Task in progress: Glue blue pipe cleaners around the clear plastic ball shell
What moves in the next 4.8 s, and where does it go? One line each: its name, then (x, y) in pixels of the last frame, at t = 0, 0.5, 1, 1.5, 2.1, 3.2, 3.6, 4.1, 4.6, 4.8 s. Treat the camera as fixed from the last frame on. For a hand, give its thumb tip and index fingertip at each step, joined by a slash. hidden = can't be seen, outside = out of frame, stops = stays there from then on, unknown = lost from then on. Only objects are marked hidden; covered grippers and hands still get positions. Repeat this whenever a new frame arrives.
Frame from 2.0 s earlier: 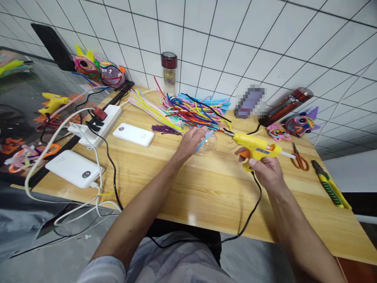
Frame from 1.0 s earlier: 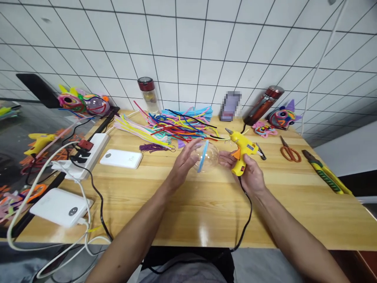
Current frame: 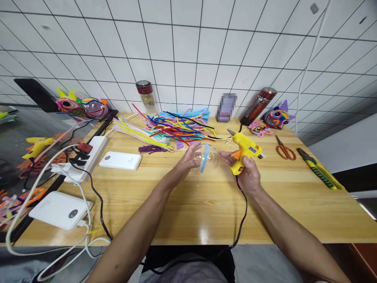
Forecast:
yellow hot glue gun: (245, 146) (240, 149) (241, 149) (237, 152) (235, 154) (237, 151) (236, 153) (235, 152) (235, 151) (240, 149)
left hand: (199, 163)/(201, 143) (204, 159)/(200, 144) (204, 161)/(202, 144) (202, 156)/(200, 146) (201, 157)/(200, 147) (200, 155)/(202, 147) (204, 158)/(204, 147) (202, 157)/(204, 148) stops
right hand: (242, 155)/(231, 155) (237, 161)/(227, 161) (238, 160)/(228, 158) (232, 164)/(222, 161) (230, 165)/(223, 168) (232, 162)/(224, 161) (231, 163)/(222, 162) (231, 163)/(222, 162) (230, 162)/(223, 164) (235, 159)/(228, 155)

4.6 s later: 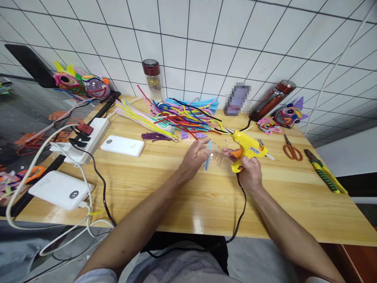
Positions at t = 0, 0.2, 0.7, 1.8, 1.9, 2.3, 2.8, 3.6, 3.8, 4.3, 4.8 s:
yellow hot glue gun: (248, 146) (253, 144) (236, 153) (236, 156) (237, 157) (239, 158) (247, 156) (240, 159) stops
clear plastic ball shell with blue band: (212, 156) (212, 154) (203, 152) (205, 151) (205, 151) (206, 152) (207, 153) stops
left hand: (211, 151)/(212, 140) (208, 151)/(211, 138) (201, 147)/(205, 139) (212, 158)/(209, 141) (212, 158)/(210, 141) (212, 159)/(211, 142) (212, 162)/(212, 144) stops
right hand: (241, 157)/(232, 159) (248, 154)/(238, 149) (234, 160)/(228, 165) (234, 163)/(231, 169) (233, 164)/(229, 166) (234, 165)/(231, 166) (241, 163)/(236, 161) (236, 166)/(231, 166) stops

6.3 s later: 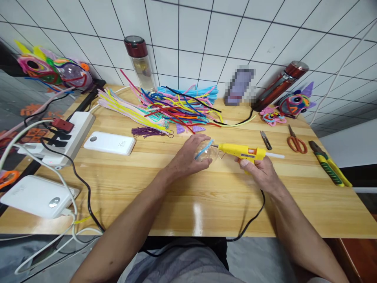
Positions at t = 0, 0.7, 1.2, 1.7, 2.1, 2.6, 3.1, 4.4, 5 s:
yellow hot glue gun: (243, 152) (244, 151) (244, 150) (246, 149) (246, 139) (234, 146) stops
clear plastic ball shell with blue band: (206, 151) (206, 151) (206, 151) (206, 150) (198, 139) (191, 134) (192, 134) (204, 102) (207, 85)
light blue pipe cleaner: hidden hidden hidden hidden hidden hidden hidden (220, 95) (287, 134)
left hand: (208, 159)/(211, 140) (208, 159)/(211, 140) (208, 159)/(211, 140) (208, 158)/(211, 140) (202, 145)/(198, 127) (197, 138)/(187, 120) (197, 139)/(187, 120) (210, 89)/(202, 92) (209, 73)/(202, 74)
right hand: (237, 159)/(234, 161) (238, 158)/(234, 163) (238, 157)/(235, 163) (240, 155)/(238, 161) (243, 140)/(239, 148) (232, 144)/(236, 155) (218, 99)/(215, 98) (228, 103)/(226, 103) (302, 156)/(301, 161)

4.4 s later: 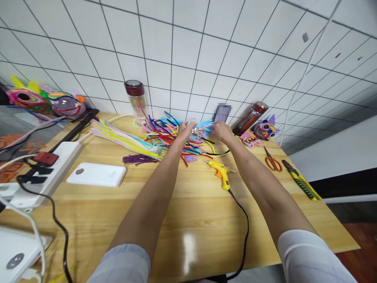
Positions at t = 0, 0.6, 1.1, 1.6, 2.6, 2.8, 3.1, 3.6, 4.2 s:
yellow hot glue gun: (221, 171) (221, 171) (221, 171) (232, 164) (229, 186) stops
clear plastic ball shell with blue band: (193, 130) (195, 118) (191, 147) (191, 186) (187, 184) stops
light blue pipe cleaner: (206, 124) (262, 160) (207, 226) stops
left hand: (197, 120)/(191, 122) (196, 110)/(190, 110) (199, 154)/(186, 132) (192, 196)/(192, 171) (193, 200)/(191, 172) (193, 202)/(192, 174) (194, 202)/(193, 174) (194, 202)/(194, 177) (193, 202)/(192, 181)
right hand: (213, 129)/(212, 129) (278, 176)/(278, 180) (228, 187)/(233, 193) (226, 167)/(231, 172) (226, 199)/(219, 193) stops

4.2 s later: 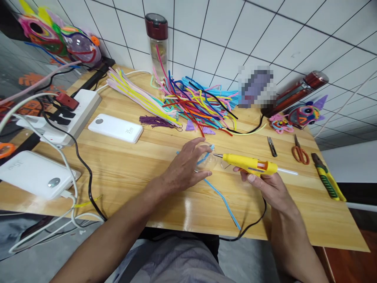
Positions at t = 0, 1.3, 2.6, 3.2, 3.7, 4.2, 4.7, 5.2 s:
yellow hot glue gun: (250, 165) (247, 165) (248, 163) (249, 161) (247, 159) (246, 157) (248, 158) (250, 157)
right hand: (244, 175)/(235, 171) (241, 175)/(234, 174) (243, 173)/(239, 176) (244, 170)/(238, 172) (244, 169)/(237, 170) (243, 167)/(236, 167) stops

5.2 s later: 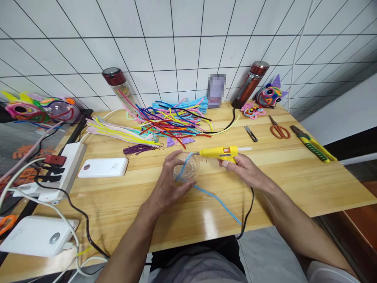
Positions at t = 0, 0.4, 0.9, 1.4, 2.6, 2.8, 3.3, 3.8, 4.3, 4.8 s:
yellow hot glue gun: (221, 153) (221, 153) (222, 152) (222, 152) (214, 150) stops
clear plastic ball shell with blue band: (186, 168) (186, 169) (185, 169) (185, 169) (145, 156) (149, 159) (187, 177) (188, 179) stops
light blue pipe cleaner: (213, 196) (213, 196) (213, 196) (213, 196) (213, 196) (221, 207) (221, 169) (218, 167) stops
left hand: (193, 180)/(184, 164) (193, 180)/(184, 164) (192, 181)/(182, 164) (192, 181)/(180, 164) (162, 164)/(124, 146) (166, 164)/(131, 146) (192, 187)/(192, 166) (194, 191)/(196, 168) (199, 184)/(197, 168) (189, 176)/(197, 169)
right hand: (220, 162)/(219, 164) (220, 162)/(221, 165) (221, 162)/(223, 166) (220, 162)/(225, 167) (187, 176)/(190, 171) (177, 176)/(178, 175) (202, 172)/(210, 173) (197, 171)/(202, 173) stops

